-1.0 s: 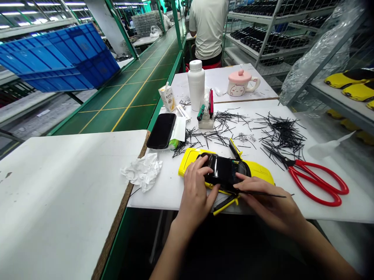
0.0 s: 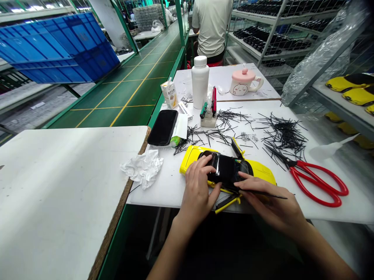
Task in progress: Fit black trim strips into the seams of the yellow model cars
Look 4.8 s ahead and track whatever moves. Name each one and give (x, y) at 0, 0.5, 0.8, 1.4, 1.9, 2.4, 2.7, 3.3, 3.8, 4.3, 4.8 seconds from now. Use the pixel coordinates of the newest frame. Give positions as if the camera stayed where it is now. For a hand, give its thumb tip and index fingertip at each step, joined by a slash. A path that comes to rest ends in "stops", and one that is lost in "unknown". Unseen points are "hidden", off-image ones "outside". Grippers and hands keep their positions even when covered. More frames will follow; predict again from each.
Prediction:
yellow model car with black roof: (227, 170) (228, 170) (222, 171) (220, 174) stops
long black tweezers: (264, 194) (265, 199) (251, 202) (252, 190) (267, 193) (265, 194) (260, 200) (247, 187) (254, 188) (261, 197) (261, 198)
left hand: (217, 181)/(217, 174) (215, 182)/(206, 165) (216, 183)/(205, 161) (216, 185)/(208, 165) (213, 184)/(208, 166) unknown
right hand: (246, 196)/(238, 190) (245, 205)/(229, 205) (236, 196)/(229, 199) (235, 194)/(229, 190) (245, 196)/(240, 189) (244, 197)/(236, 191) (241, 200)/(230, 193) (232, 191)/(226, 188) (234, 190)/(230, 190) (239, 196)/(233, 193) (240, 196)/(231, 190)

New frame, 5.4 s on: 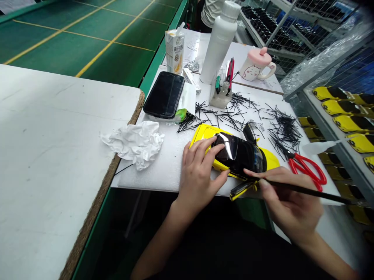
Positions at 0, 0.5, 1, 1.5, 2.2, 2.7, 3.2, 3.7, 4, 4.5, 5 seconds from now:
long black tweezers: (304, 190) (294, 193) (288, 182) (276, 175) (331, 188) (292, 182) (285, 177) (276, 176) (362, 186) (268, 143) (270, 149)
left hand: (225, 168)/(224, 148) (225, 168)/(224, 148) (225, 168)/(224, 148) (224, 168)/(224, 148) (226, 168)/(224, 149) (225, 168)/(224, 149) (225, 167)/(224, 148) (225, 167)/(223, 148) (225, 167)/(224, 148) (223, 167)/(219, 138) (211, 169)/(213, 143)
right hand: (260, 185)/(267, 180) (253, 185)/(260, 179) (253, 181)/(254, 175) (251, 178)/(248, 173) (271, 181)/(278, 177) (256, 180)/(258, 176) (254, 178)/(252, 175) (252, 176)/(249, 174) (290, 177)/(297, 172) (265, 144)/(273, 144) (217, 74)/(217, 75)

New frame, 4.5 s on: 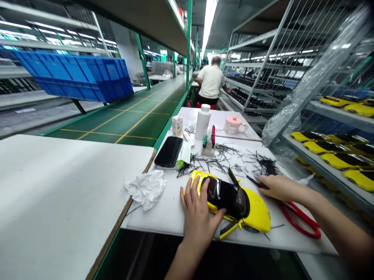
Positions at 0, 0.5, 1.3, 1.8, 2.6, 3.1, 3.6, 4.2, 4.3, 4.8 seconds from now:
thin metal needle tool: hidden (209, 139) (247, 197) (238, 206) (237, 207) (238, 200) (214, 134) hidden hidden hidden
left hand: (218, 207)/(209, 180) (209, 210)/(206, 185) (217, 207)/(210, 184) (216, 208)/(211, 185) (211, 212)/(212, 186) (229, 239)/(215, 190) (199, 206)/(191, 187) (208, 242)/(185, 202) (207, 242)/(186, 202) (222, 185)/(215, 168)
right hand: (256, 184)/(262, 184) (205, 136)/(207, 136) (263, 183)/(264, 189) (252, 200)/(253, 208) (245, 206)/(246, 212) (250, 198)/(249, 202) (211, 132)/(214, 133) (215, 144)/(215, 140) (226, 160)/(225, 153) (268, 264)/(243, 232)

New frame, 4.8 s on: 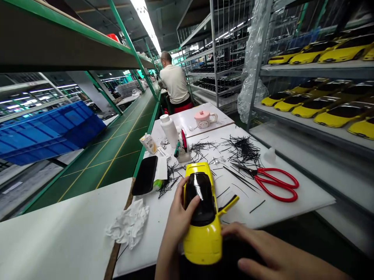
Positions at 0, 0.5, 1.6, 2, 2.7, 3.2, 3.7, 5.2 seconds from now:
yellow model car with black roof: (202, 210) (197, 210) (193, 209) (194, 208) (194, 208) (192, 201) (191, 202) (191, 207)
long black tweezers: (240, 177) (235, 175) (217, 190) (217, 185) (226, 186) (242, 170) (218, 176) (218, 176)
left hand: (195, 196)/(187, 179) (203, 252)/(188, 218) (199, 245)/(171, 220) (194, 246)/(169, 218) (198, 194)/(209, 183) (201, 190)/(206, 188) (203, 188)/(207, 180) (206, 186)/(210, 179)
right hand: (242, 267)/(221, 239) (244, 181)/(247, 183) (215, 191)/(209, 191) (211, 194)/(209, 195) (218, 196)/(216, 195) (233, 169)/(238, 177) (221, 163)/(222, 165) (208, 181)/(214, 185)

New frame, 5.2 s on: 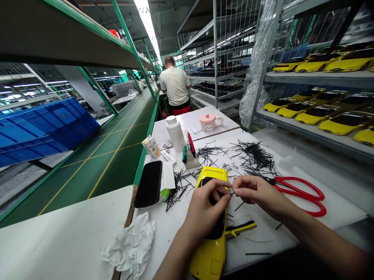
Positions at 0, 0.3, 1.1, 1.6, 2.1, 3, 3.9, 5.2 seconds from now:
small black trim strip: (231, 189) (230, 190) (232, 197) (230, 198) (230, 201) (227, 199) stops
left hand: (229, 197)/(232, 189) (230, 198)/(232, 190) (230, 200)/(229, 196) (230, 203)/(227, 200) (229, 203)/(225, 202) (221, 203)/(223, 201) (221, 204)/(224, 199) (221, 203)/(225, 198)
right hand: (232, 192)/(236, 195) (231, 193)/(236, 196) (235, 197)/(238, 203) (233, 199)/(233, 204) (232, 199)/(233, 204) (232, 203)/(229, 197) (233, 200)/(229, 201) (228, 198)/(228, 200)

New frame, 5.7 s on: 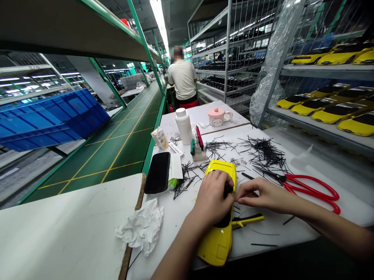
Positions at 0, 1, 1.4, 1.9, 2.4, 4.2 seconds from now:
red-handled scissors: (303, 187) (303, 187) (303, 187) (303, 187) (292, 183) hidden
small black trim strip: (235, 200) (232, 207) (230, 206) (242, 196) hidden hidden
left hand: (227, 195)/(232, 188) (219, 181)/(224, 177) (222, 183)/(227, 181) (237, 202)/(242, 197) (235, 193)/(233, 194) (233, 187)/(229, 190)
right hand: (237, 201)/(238, 205) (238, 210)/(232, 210) (237, 209)/(232, 212) (245, 195)/(243, 201) (284, 183)/(273, 175) unknown

